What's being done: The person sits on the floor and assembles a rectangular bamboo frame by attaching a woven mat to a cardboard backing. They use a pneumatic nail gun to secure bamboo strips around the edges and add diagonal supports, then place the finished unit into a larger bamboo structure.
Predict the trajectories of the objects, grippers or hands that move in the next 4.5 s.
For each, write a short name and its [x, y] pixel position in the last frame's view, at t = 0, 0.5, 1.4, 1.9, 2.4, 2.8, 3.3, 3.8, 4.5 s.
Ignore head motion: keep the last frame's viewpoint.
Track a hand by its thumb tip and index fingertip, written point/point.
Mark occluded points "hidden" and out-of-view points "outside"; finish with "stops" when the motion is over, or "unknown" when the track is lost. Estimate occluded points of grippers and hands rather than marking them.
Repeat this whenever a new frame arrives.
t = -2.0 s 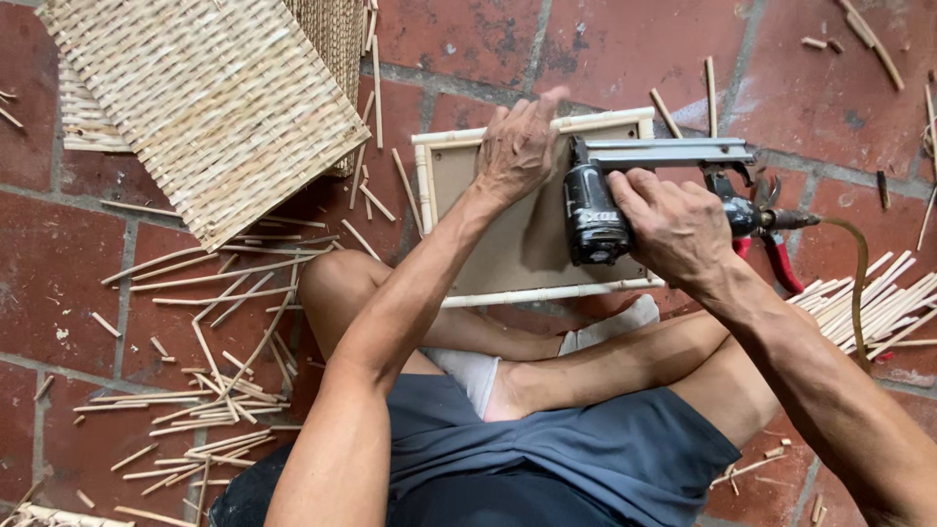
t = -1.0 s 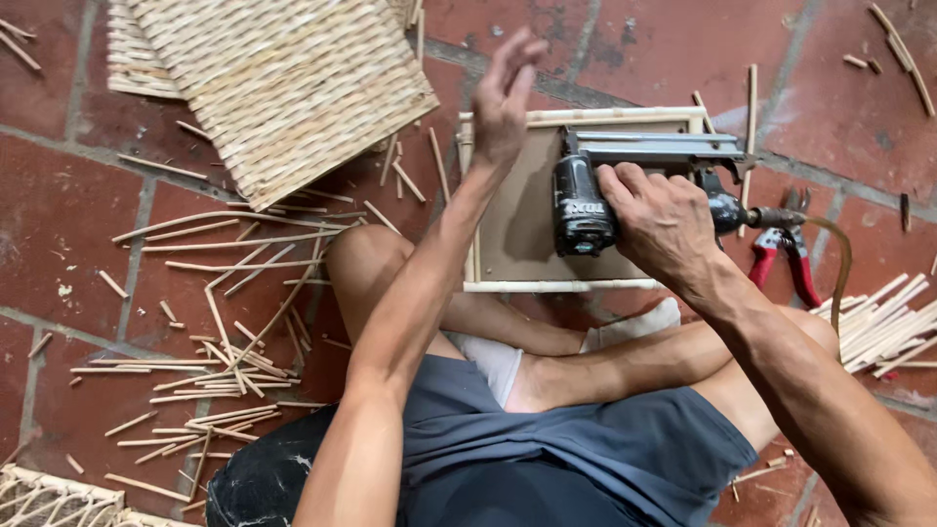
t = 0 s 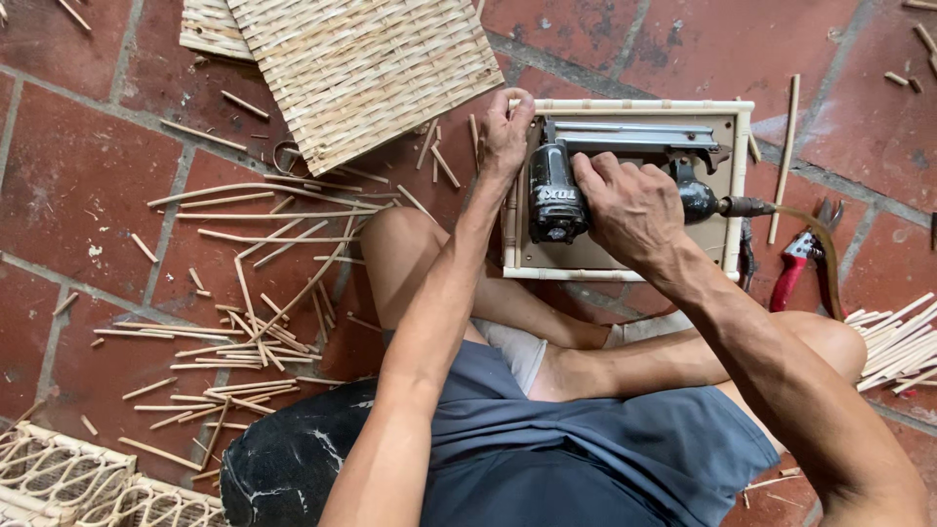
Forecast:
black and silver pneumatic nail gun: [615, 179] [754, 395] [722, 391] [722, 391] [722, 391] [722, 391] [722, 391] [722, 391] [722, 411]
rectangular bamboo basket with cardboard base: [625, 190] [623, 197] [608, 173] [624, 197] [629, 197] [624, 214] [618, 216] [614, 215] [625, 218]
long thin bamboo strip: [785, 158] [785, 158] [785, 158] [777, 65] [632, 121] [644, 140] [646, 137] [634, 138] [635, 149]
left hand: [534, 80]/[536, 86] [568, 116]/[558, 99] [591, 265]/[594, 249] [542, 134]/[517, 83] [578, 135]/[601, 95] [628, 133]/[630, 127] [625, 140]/[640, 137] [666, 145]/[677, 145] [668, 149]/[675, 154]
right hand: [598, 193]/[582, 151] [714, 387]/[712, 341] [768, 194]/[772, 191] [793, 154]/[786, 156] [710, 141]/[704, 135] [738, 145]/[742, 130] [728, 143]/[735, 127] [723, 148]/[736, 127] [656, 436]/[685, 372]

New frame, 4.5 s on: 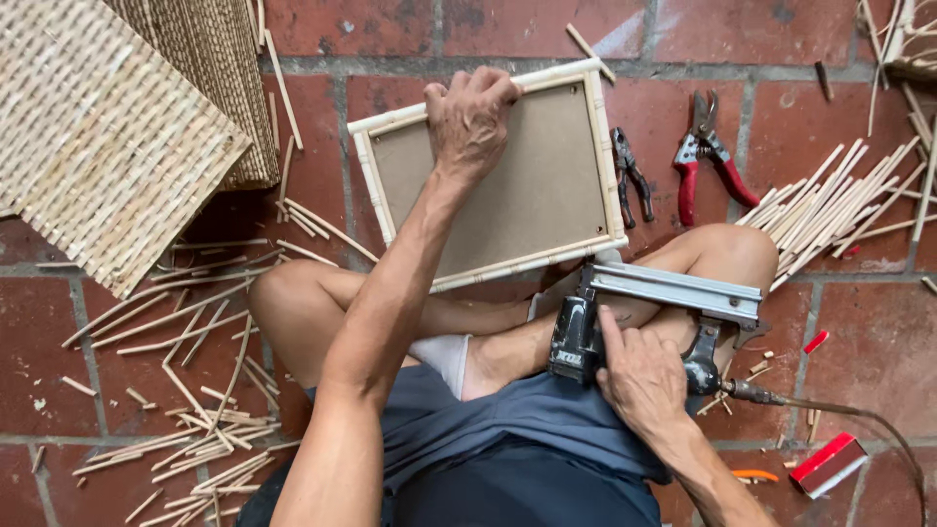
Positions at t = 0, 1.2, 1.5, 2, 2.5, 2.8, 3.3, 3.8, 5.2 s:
black and silver pneumatic nail gun: [644, 329] [648, 135] [618, 142] [579, 150] [565, 146] [518, 149] [467, 159] [651, 208] [742, 432]
rectangular bamboo basket with cardboard base: [490, 177] [495, 175] [494, 173] [496, 173] [501, 168] [501, 165] [498, 165] [496, 165] [472, 142]
long thin bamboo strip: [477, 104] [481, 97] [481, 96] [485, 97] [489, 87] [490, 85] [491, 81] [489, 76] hidden
left hand: [506, 92]/[515, 94] [499, 89]/[520, 92] [512, 84]/[520, 88] [493, 64]/[480, 17] [426, 86]/[404, 47] [399, 89]/[396, 94] [397, 81]/[396, 87] [381, 73]/[384, 75] [528, 267]/[525, 241]
right hand: [603, 372]/[607, 302] [624, 156]/[641, 145] [602, 162]/[613, 148] [568, 170]/[578, 158] [554, 171]/[564, 157] [521, 171]/[528, 158] [476, 179]/[485, 169] [658, 231]/[664, 205] [773, 345]/[786, 333]

